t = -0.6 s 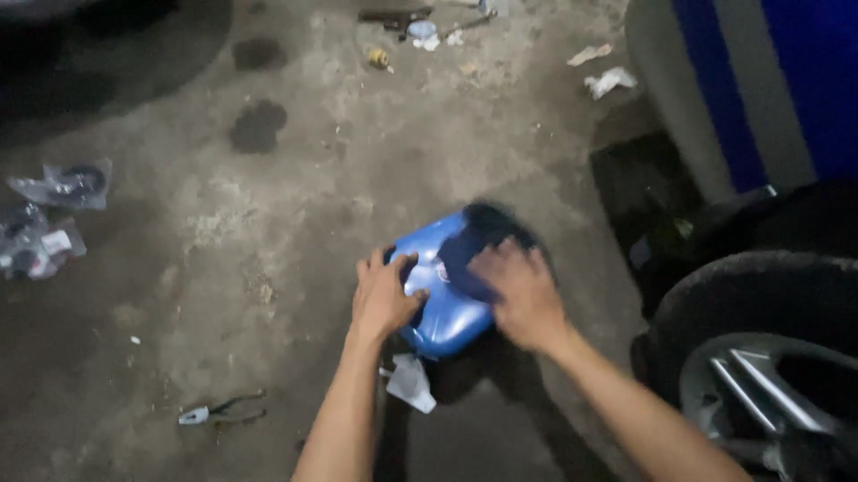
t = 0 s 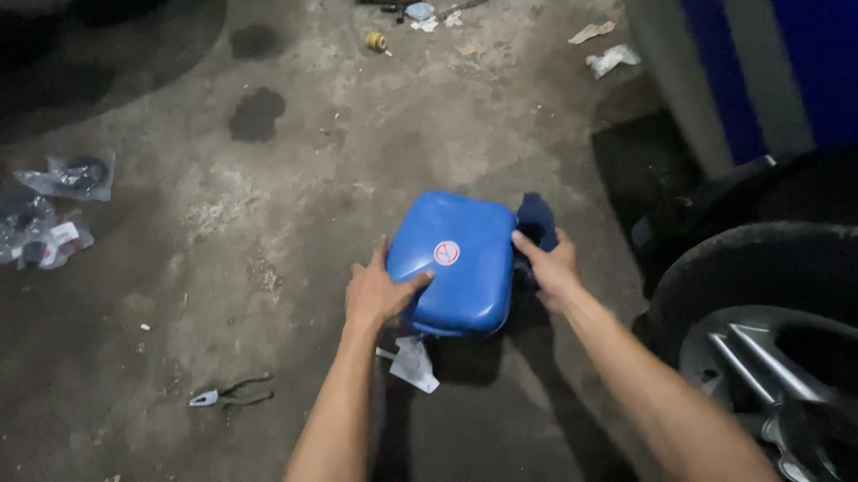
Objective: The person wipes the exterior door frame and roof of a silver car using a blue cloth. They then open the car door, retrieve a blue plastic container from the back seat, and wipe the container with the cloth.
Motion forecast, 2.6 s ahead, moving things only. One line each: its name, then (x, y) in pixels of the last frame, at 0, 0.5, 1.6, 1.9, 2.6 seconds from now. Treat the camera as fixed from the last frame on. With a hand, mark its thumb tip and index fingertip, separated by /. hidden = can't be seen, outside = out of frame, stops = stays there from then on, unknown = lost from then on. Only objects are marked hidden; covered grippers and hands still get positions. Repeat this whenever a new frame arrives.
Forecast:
blue plastic container: (452, 264) (464, 257) (473, 254) (483, 242) (485, 237)
dark blue cloth: (535, 228) (511, 226) (537, 224) (549, 199) (528, 205)
left hand: (431, 271)/(382, 240) (437, 268)/(410, 262) (434, 268)/(414, 234) (450, 265)/(425, 234) (476, 275)/(446, 229)
right hand: (510, 233)/(535, 231) (509, 274)/(499, 252) (489, 261)/(539, 243) (544, 237)/(549, 221) (534, 250)/(545, 214)

